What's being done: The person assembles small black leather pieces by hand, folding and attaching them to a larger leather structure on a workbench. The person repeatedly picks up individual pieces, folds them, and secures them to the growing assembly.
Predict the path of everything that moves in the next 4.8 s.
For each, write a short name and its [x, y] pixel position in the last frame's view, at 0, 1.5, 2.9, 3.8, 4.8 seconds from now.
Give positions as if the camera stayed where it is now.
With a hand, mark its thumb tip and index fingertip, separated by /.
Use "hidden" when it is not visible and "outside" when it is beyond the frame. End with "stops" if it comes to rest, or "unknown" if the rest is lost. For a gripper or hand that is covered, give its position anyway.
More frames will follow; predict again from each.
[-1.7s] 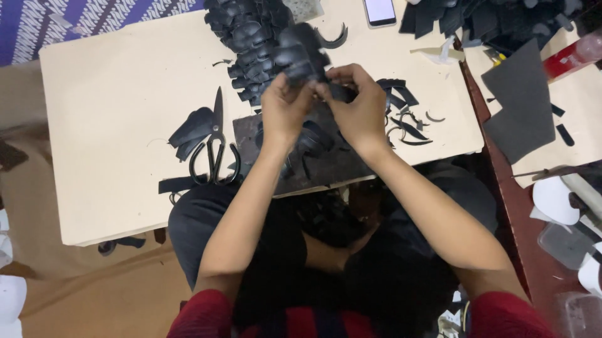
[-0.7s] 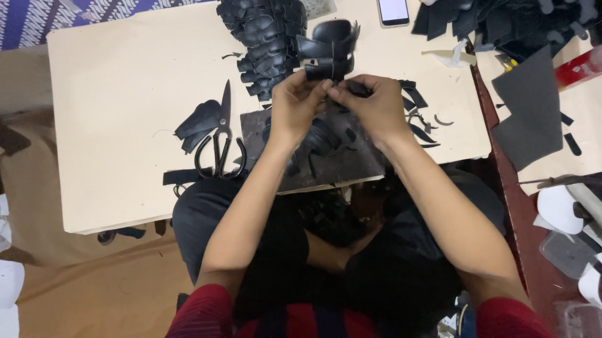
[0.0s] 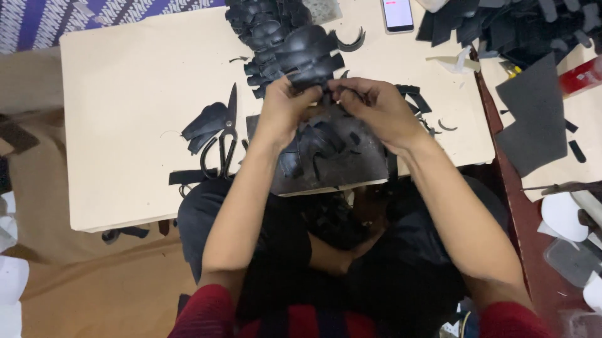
black woven leather sandal upper: [309, 58] [333, 58] [337, 53] [344, 48] [343, 33]
short black leather strap: [350, 96] [364, 93] [360, 92] [367, 83] [353, 74]
left hand: [327, 88]/[324, 79] [336, 91]/[334, 88] [331, 87]/[321, 74] [336, 90]/[337, 80] [316, 77]/[315, 71]
right hand: [337, 91]/[331, 86] [349, 89]/[348, 87] [335, 90]/[338, 87] [352, 76]/[356, 77] [355, 79]/[351, 74]

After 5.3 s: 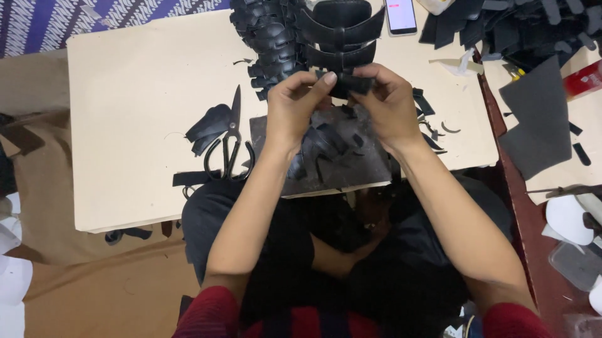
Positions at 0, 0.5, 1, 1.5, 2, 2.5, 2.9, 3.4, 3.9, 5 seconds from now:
black woven leather sandal upper: [340, 42] [353, 43] [342, 44] [342, 39] [339, 41] [326, 45] [316, 66] [313, 66] [317, 60] [338, 52]
short black leather strap: [346, 84] [349, 84] [352, 85] [349, 80] [347, 78] [342, 81] [333, 95] [329, 97] [333, 89] [341, 89]
left hand: [336, 75]/[330, 84] [335, 77]/[328, 84] [340, 86]/[334, 82] [346, 87]/[341, 76] [338, 86]/[331, 83] [339, 92]/[323, 79] [330, 89]/[326, 94] [325, 86]/[329, 75] [332, 93]/[327, 68] [338, 98]/[338, 81]
right hand: [346, 87]/[350, 74] [348, 77]/[349, 75] [356, 75]/[354, 71] [354, 77]/[364, 78] [354, 77]/[363, 78] [354, 81]/[363, 87] [342, 100]/[363, 109] [338, 95]/[364, 71] [343, 88]/[352, 71] [348, 89]/[349, 73]

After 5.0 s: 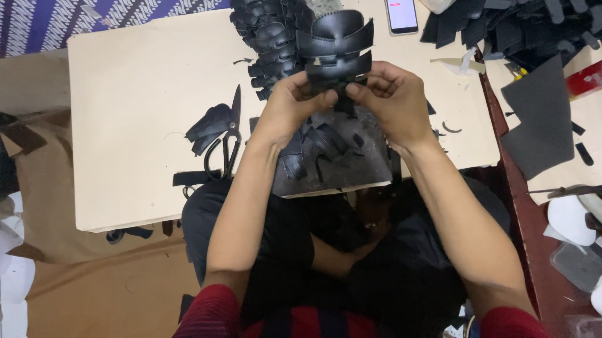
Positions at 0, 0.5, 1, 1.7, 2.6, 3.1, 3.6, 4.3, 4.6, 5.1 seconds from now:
black woven leather sandal upper: [337, 51] [335, 52] [342, 61] [336, 63] [332, 59] [343, 64] [283, 69] stops
short black leather strap: [340, 87] [340, 87] [349, 91] [339, 95] [340, 91] [346, 94] [283, 90] stops
black T-shaped leather tongue piece: [325, 141] [325, 141] [325, 141] [325, 141] [325, 141] [325, 141] [314, 119] [291, 141] [292, 139] [337, 122]
left hand: [337, 97]/[338, 79] [332, 82]/[331, 83] [337, 83]/[336, 85] [330, 76]/[332, 78] [336, 96]/[331, 75] [346, 98]/[338, 78] [258, 54]/[224, 57] [247, 61]/[246, 53] [248, 60]/[246, 48] [330, 117]/[330, 117]
right hand: [347, 88]/[348, 72] [347, 85]/[358, 70] [366, 67]/[370, 78] [350, 83]/[357, 72] [347, 92]/[353, 79] [343, 92]/[347, 81] [323, 128]/[326, 119] [286, 159]/[290, 124] [285, 157]/[288, 129] [337, 120]/[342, 106]

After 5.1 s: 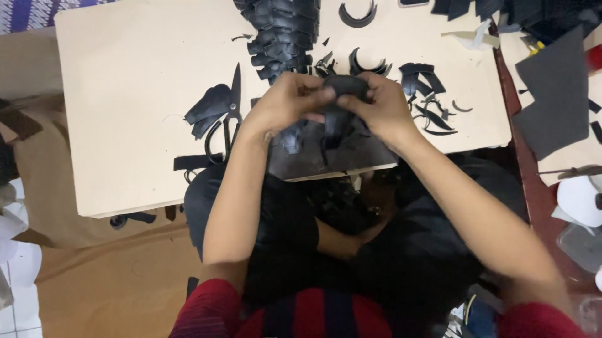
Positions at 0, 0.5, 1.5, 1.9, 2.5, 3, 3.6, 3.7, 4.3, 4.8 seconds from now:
black T-shaped leather tongue piece: [341, 101] [347, 88] [338, 90] [344, 92] [352, 102] [342, 96] [297, 60] [292, 56] [309, 59] [340, 70]
curved black leather strap: [357, 22] [357, 22] [357, 22] [357, 22] [357, 22] [357, 22] [344, 12] [343, 11] [350, 29] [371, 67]
left hand: [333, 97]/[333, 96] [345, 87]/[348, 77] [342, 91]/[338, 75] [341, 89]/[342, 78] [352, 95]/[354, 86] [337, 95]/[340, 88] [293, 58]/[295, 56] [288, 53]/[286, 57] [304, 56]/[307, 42] [339, 75]/[337, 60]
right hand: [341, 100]/[346, 85] [355, 80]/[366, 67] [344, 93]/[349, 85] [343, 93]/[348, 88] [351, 97]/[356, 95] [337, 97]/[342, 87] [337, 24]/[344, 10] [342, 18]/[346, 9] [352, 30]/[354, 19] [351, 61]/[358, 49]

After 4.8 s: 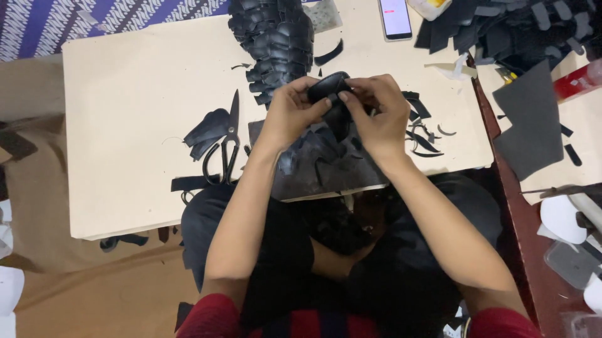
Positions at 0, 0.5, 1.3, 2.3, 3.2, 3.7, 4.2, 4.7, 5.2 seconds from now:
black T-shaped leather tongue piece: [334, 100] [326, 100] [335, 105] [338, 102] [344, 104] [345, 105] [346, 105] [340, 102] [345, 111]
curved black leather strap: [362, 97] [352, 103] [362, 102] [365, 106] [371, 107] [371, 105] [371, 107] [370, 107] [375, 111]
left hand: [333, 103]/[331, 90] [323, 98]/[326, 88] [339, 101]/[340, 92] [343, 102]/[345, 91] [343, 106]/[342, 93] [346, 103]/[348, 91] [343, 101]/[343, 97] [337, 100]/[333, 93] [340, 110]/[340, 102]
right hand: [344, 91]/[350, 81] [337, 97]/[336, 95] [350, 92]/[344, 99] [349, 100]/[349, 95] [353, 103]/[352, 99] [348, 102]/[352, 97] [346, 102]/[353, 97] [349, 100]/[349, 94] [351, 109]/[356, 102]

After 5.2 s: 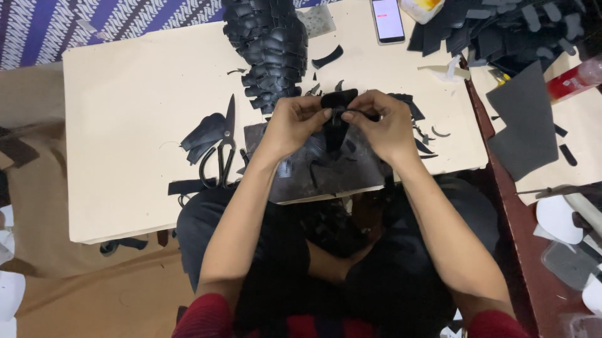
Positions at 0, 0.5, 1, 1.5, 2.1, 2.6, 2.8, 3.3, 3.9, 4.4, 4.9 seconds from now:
black T-shaped leather tongue piece: [336, 115] [338, 111] [343, 124] [341, 126] [341, 105] [336, 98] [342, 102] [348, 103] [350, 109] [332, 106] [345, 98]
curved black leather strap: [365, 115] [369, 110] [371, 114] [369, 117] [359, 101] [359, 99] [358, 97] [365, 103] [372, 108] [345, 107] [347, 92]
left hand: [331, 114]/[332, 106] [334, 101]/[335, 93] [342, 121]/[341, 115] [337, 124]/[338, 117] [326, 107]/[325, 102] [318, 100]/[317, 93] [322, 99]/[326, 94] [326, 102]/[326, 95] [336, 98]/[334, 102] [315, 95]/[322, 106] [307, 74]/[326, 89]
right hand: [342, 113]/[347, 105] [349, 102]/[350, 103] [349, 116]/[351, 111] [344, 120]/[346, 113] [352, 106]/[353, 100] [343, 99]/[348, 96] [353, 99]/[353, 105] [348, 104]/[342, 96] [348, 87]/[348, 87] [345, 103]/[343, 102] [360, 89]/[357, 90]

